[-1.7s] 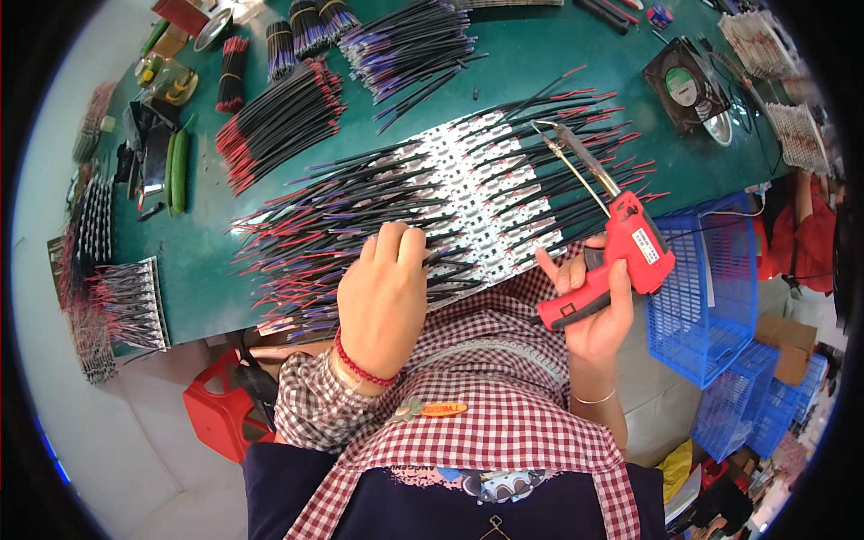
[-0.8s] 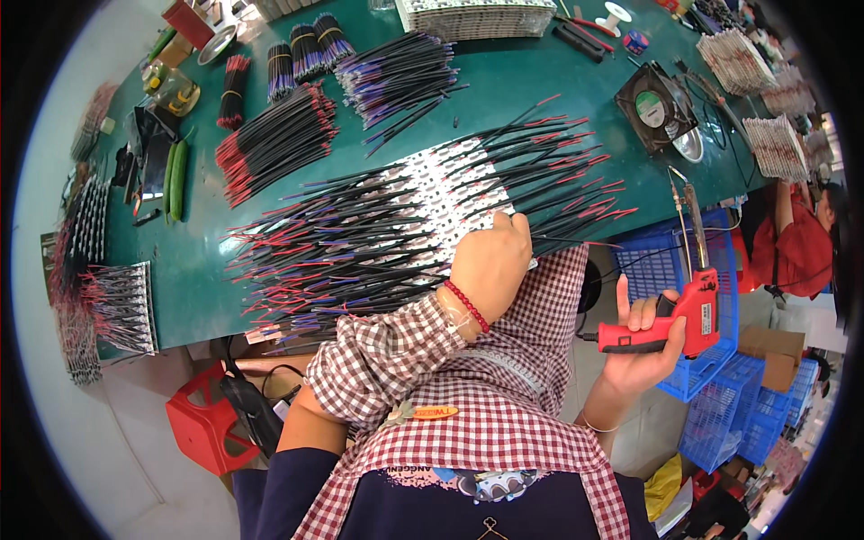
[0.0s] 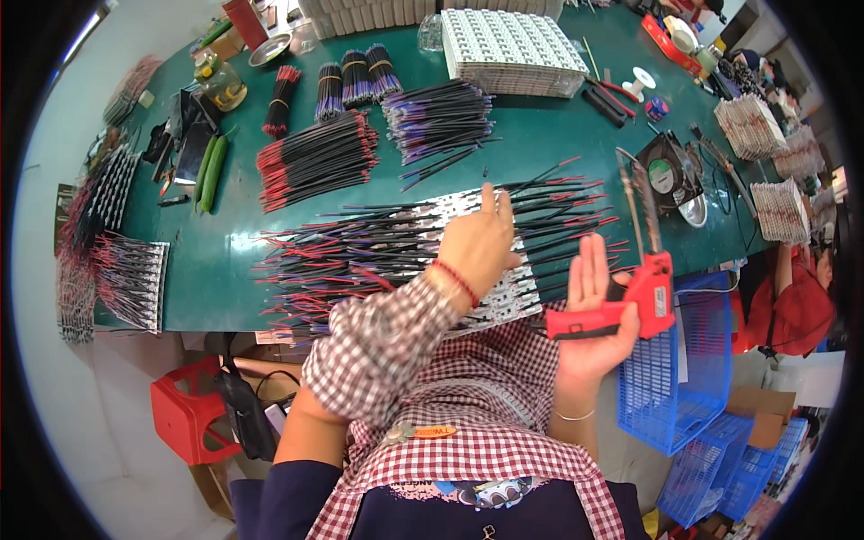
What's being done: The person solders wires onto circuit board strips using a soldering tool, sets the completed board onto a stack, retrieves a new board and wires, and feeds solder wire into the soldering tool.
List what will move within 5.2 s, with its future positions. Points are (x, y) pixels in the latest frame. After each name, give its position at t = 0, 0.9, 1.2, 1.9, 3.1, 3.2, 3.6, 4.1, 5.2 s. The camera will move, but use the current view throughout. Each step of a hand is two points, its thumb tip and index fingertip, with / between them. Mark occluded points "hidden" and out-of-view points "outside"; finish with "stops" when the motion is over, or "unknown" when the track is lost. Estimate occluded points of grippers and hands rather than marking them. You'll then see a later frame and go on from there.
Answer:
red soldering gun: (651, 294) (679, 310) (654, 268) (641, 232) (639, 246) (644, 247) (649, 253) (648, 260) (550, 260)
handful of black wires with purple tips: (443, 161) (443, 161) (443, 161) (443, 161) (436, 141) (434, 141) (417, 95) (444, 132) (452, 193)
left hand: (513, 262)/(499, 198) (490, 221)/(486, 209) (473, 194)/(467, 190) (480, 196)/(480, 192) (455, 149)/(453, 145) (452, 144)/(450, 140) (433, 109)/(421, 105) (455, 139)/(445, 137) (451, 202)/(443, 196)
right hand: (636, 303)/(623, 275) (664, 318)/(654, 290) (640, 280)/(625, 252) (626, 235)/(612, 209) (625, 249)/(614, 229) (630, 252)/(618, 231) (634, 258)/(623, 238) (633, 269)/(614, 247) (525, 280)/(527, 286)

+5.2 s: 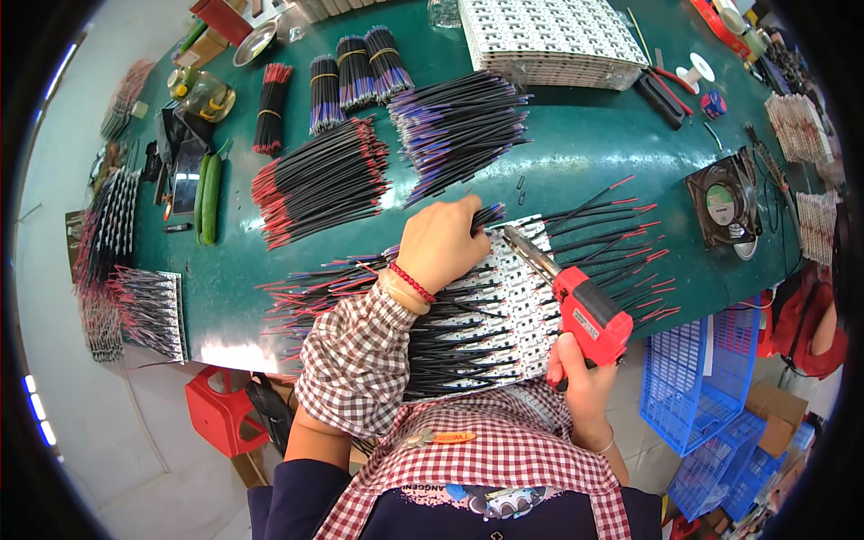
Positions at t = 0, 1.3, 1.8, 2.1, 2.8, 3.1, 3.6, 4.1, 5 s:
red soldering gun: (589, 313) (586, 325) (594, 328) (591, 330) (593, 343) (583, 342) (582, 343) (589, 345) (611, 355)
handful of black wires with purple tips: (481, 219) (487, 228) (489, 229) (488, 228) (486, 239) (490, 238) (493, 238) (494, 241) (493, 248)
left hand: (479, 230)/(470, 221) (478, 239)/(471, 231) (478, 241)/(473, 232) (480, 240)/(470, 230) (484, 248)/(480, 235) (484, 247)/(482, 238) (483, 247)/(485, 237) (483, 248)/(484, 238) (488, 259)/(481, 242)
right hand: (559, 336)/(560, 340) (554, 345)/(556, 348) (562, 350)/(562, 351) (563, 351)/(560, 359) (563, 363)/(558, 374) (552, 365)/(552, 366) (546, 369)/(551, 364) (556, 368)/(559, 368) (578, 373)/(582, 351)

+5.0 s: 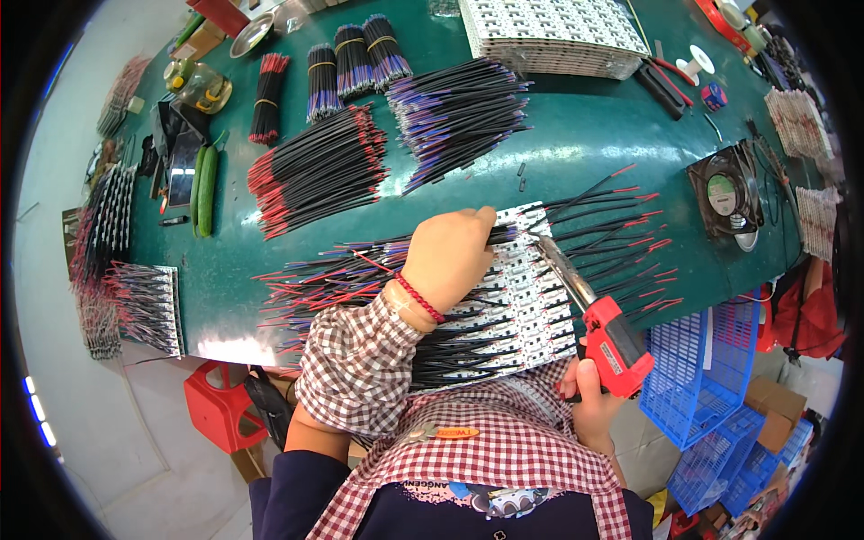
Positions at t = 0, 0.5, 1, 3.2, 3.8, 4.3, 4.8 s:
red soldering gun: (614, 344) (614, 355) (594, 352) (596, 350) (588, 350) (594, 355) (594, 354)
right hand: (582, 363)/(585, 341) (581, 373)/(580, 362) (563, 372)/(564, 354) (564, 371)/(563, 367) (555, 369)/(556, 363) (565, 374)/(567, 355) (563, 373)/(560, 372)

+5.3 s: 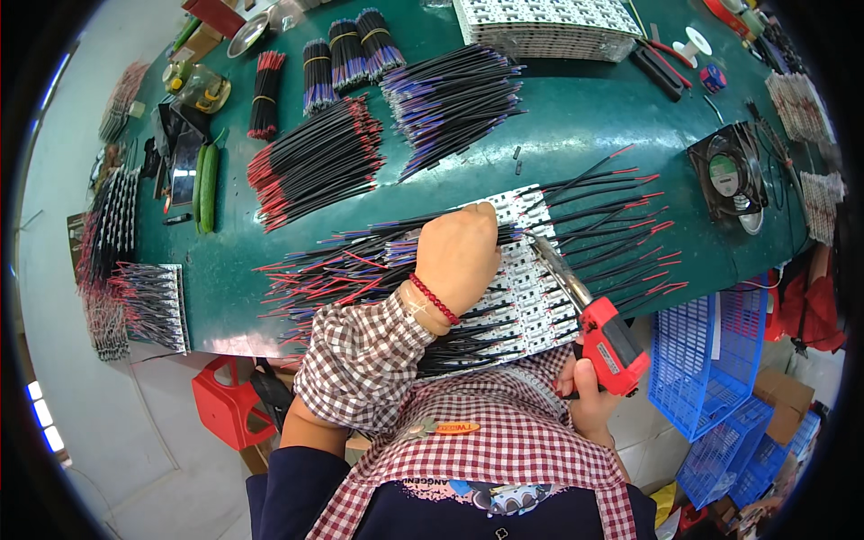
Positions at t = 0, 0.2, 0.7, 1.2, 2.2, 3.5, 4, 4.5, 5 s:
red soldering gun: (612, 344) (621, 353) (607, 359) (593, 352) (593, 351) (591, 357) (603, 358) (587, 357) (593, 357)
handful of black wires with purple tips: (502, 235) (494, 238) (491, 246) (494, 247) (500, 246) (504, 253) stops
left hand: (489, 247)/(478, 229) (490, 246)/(482, 225) (489, 252)/(481, 239) (492, 256)/(481, 243) (494, 258)/(483, 241) (495, 264)/(485, 248) (493, 264)/(484, 248) stops
right hand: (578, 362)/(571, 363) (588, 369)/(587, 348) (575, 376)/(572, 366) (561, 370)/(563, 353) (561, 370)/(562, 359) (558, 374)/(556, 376) (567, 375)/(571, 355) (551, 377)/(554, 367) (556, 375)/(559, 366)

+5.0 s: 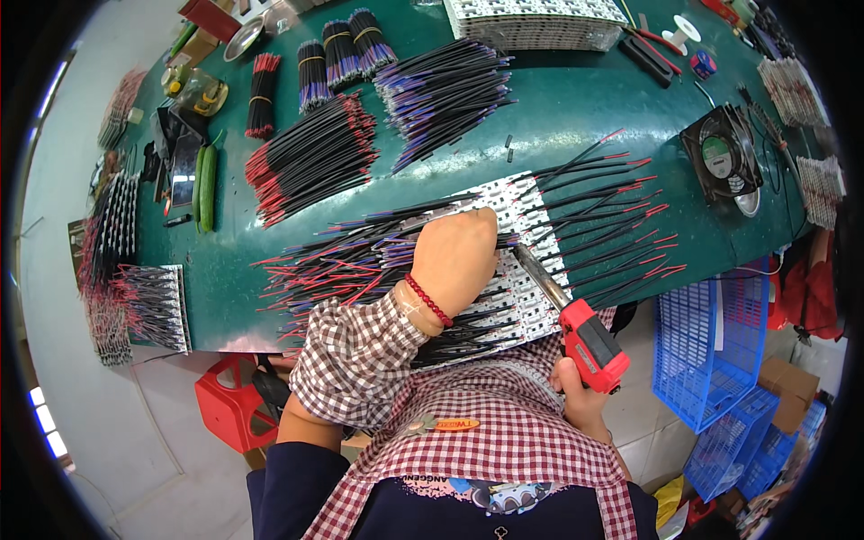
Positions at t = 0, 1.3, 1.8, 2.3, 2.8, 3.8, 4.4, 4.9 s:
red soldering gun: (593, 344) (693, 341) (694, 351) (661, 346) (616, 330) (593, 316) (596, 311) (604, 274)
handful of black wires with purple tips: (501, 240) (446, 227) (269, 186) (450, 269) (456, 243) stops
left hand: (485, 247)/(479, 236) (500, 242)/(491, 235) (297, 190)/(302, 183) (460, 273)/(453, 228) (470, 236)/(457, 205) stops
right hand: (557, 363)/(559, 355) (667, 356)/(658, 312) (666, 362)/(657, 318) (625, 375)/(612, 319) (576, 358)/(571, 319) (554, 346)/(551, 312) (557, 340)/(553, 306) (592, 299)/(564, 290)

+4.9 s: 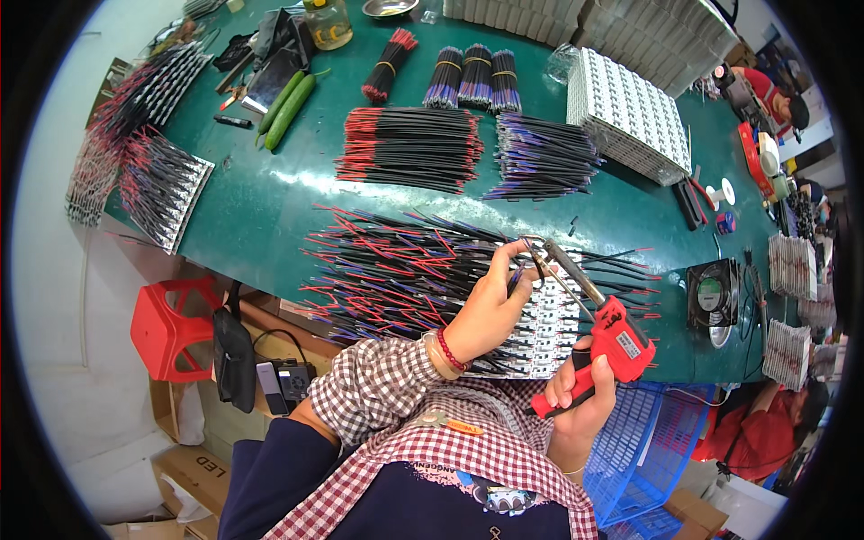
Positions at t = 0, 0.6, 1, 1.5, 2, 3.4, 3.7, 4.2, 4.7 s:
red soldering gun: (618, 340) (618, 336) (640, 343) (666, 379) (631, 413) (579, 411) (571, 413) (566, 413) (582, 422)
handful of black wires with purple tips: (514, 281) (513, 281) (513, 277) (505, 309) (525, 284) (537, 291) (537, 294) stops
left hand: (528, 277)/(525, 247) (527, 275)/(524, 247) (524, 274)/(526, 253) (515, 299)/(499, 260) (526, 299)/(520, 284) (523, 301)/(520, 289) (522, 303)/(521, 290) stops
right hand: (605, 356)/(583, 344) (608, 352)/(581, 343) (634, 360)/(604, 347) (660, 392)/(638, 376) (614, 421)/(604, 403) (550, 416)/(542, 419) (544, 421)/(547, 405) (538, 419)/(533, 422) (559, 425)/(544, 431)

